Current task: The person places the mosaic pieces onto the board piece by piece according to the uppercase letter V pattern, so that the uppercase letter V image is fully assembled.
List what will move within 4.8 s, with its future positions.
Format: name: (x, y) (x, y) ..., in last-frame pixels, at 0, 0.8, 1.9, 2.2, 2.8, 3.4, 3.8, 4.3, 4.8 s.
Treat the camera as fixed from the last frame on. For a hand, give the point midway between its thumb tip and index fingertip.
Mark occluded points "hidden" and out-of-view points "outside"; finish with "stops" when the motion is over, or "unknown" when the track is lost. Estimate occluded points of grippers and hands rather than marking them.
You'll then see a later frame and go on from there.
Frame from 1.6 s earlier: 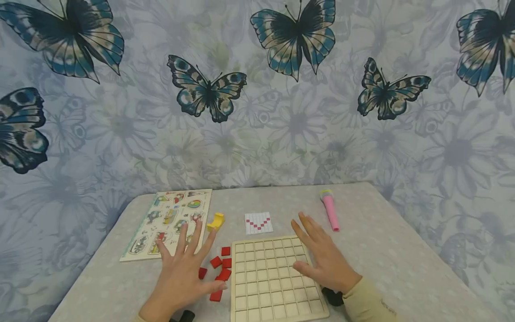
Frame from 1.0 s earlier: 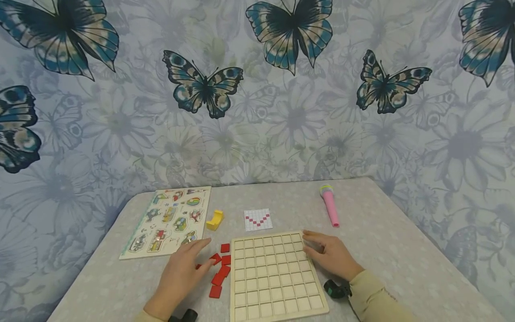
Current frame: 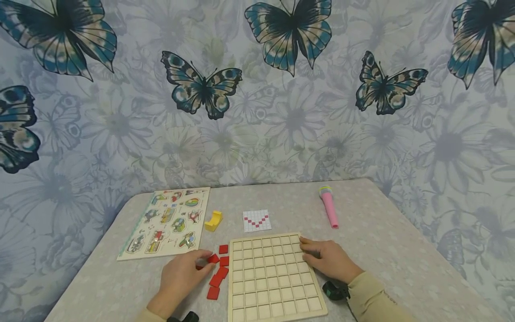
red square mosaic tile: (213, 259) (215, 256) (254, 281) (263, 290) (269, 297) (273, 294) stops
left hand: (207, 261) (209, 257) (248, 281) (258, 292) (263, 298) (267, 300) (270, 300) (271, 299) (258, 279)

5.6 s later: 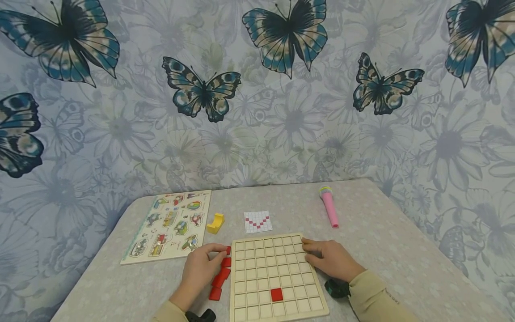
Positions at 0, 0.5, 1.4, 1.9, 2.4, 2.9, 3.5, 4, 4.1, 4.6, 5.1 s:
red square mosaic tile: (228, 250) (227, 250) (227, 251) (226, 252) (225, 249) (234, 253) (246, 263) (258, 277) (260, 279) (262, 284) (263, 284)
left hand: (220, 250) (219, 248) (220, 250) (219, 251) (218, 248) (227, 253) (240, 262) (253, 275) (255, 278) (257, 286) (258, 287)

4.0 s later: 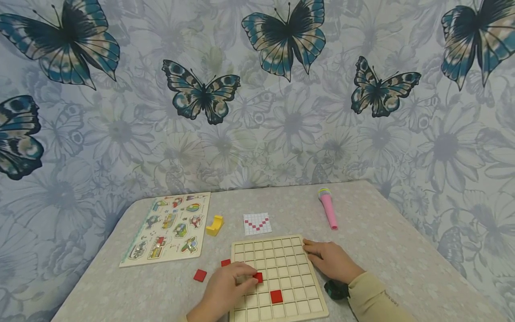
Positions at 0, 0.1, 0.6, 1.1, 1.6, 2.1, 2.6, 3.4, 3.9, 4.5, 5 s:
red square mosaic tile: (225, 263) (225, 263) (225, 263) (225, 263) (225, 263) (225, 263) (225, 263) (227, 264) (227, 261) (246, 271) (251, 275)
left hand: (253, 276) (255, 280) (257, 287) (258, 288) (258, 288) (255, 280) (218, 259) (219, 264) (218, 258) (238, 268) (243, 273)

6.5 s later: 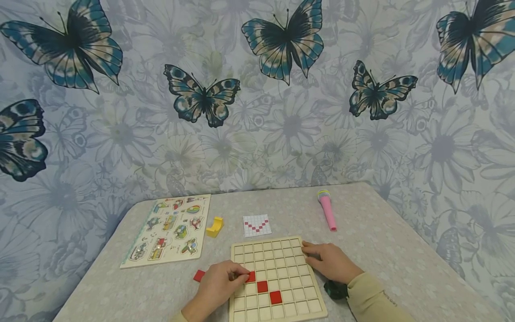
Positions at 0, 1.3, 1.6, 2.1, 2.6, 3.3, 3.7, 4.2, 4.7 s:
red square mosaic tile: (199, 276) (199, 276) (199, 276) (201, 274) (203, 266) (227, 261) (234, 262) (239, 268) (240, 268)
left hand: (243, 275) (212, 260) (196, 262) (196, 273) (198, 268) (223, 263) (230, 264) (235, 270) (233, 271)

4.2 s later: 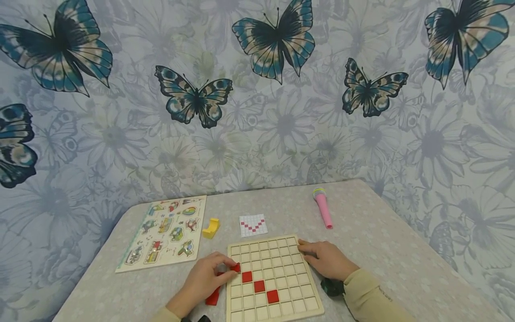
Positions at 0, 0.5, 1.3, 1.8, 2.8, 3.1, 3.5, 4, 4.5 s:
red square mosaic tile: hidden hidden hidden (221, 278) (218, 268) (217, 267) (217, 265) (233, 268) (266, 273)
left hand: (231, 270) (230, 271) (229, 267) (216, 272) (211, 263) (210, 262) (210, 262) (225, 265) (257, 271)

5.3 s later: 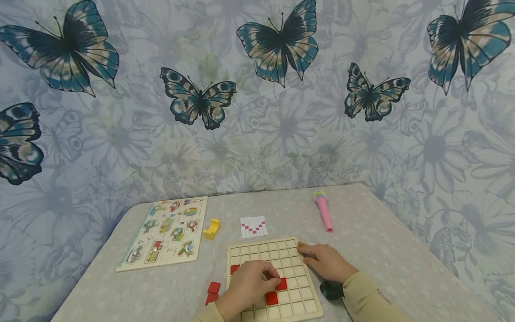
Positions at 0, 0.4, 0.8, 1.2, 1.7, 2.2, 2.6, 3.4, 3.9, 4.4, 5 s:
red square mosaic tile: (214, 288) (214, 288) (214, 288) (214, 288) (214, 288) (215, 286) (215, 285) (217, 275) (224, 276) (237, 271) (284, 267)
left hand: (273, 282) (274, 283) (261, 268) (207, 269) (209, 278) (208, 285) (208, 282) (208, 272) (216, 272) (230, 266) (276, 263)

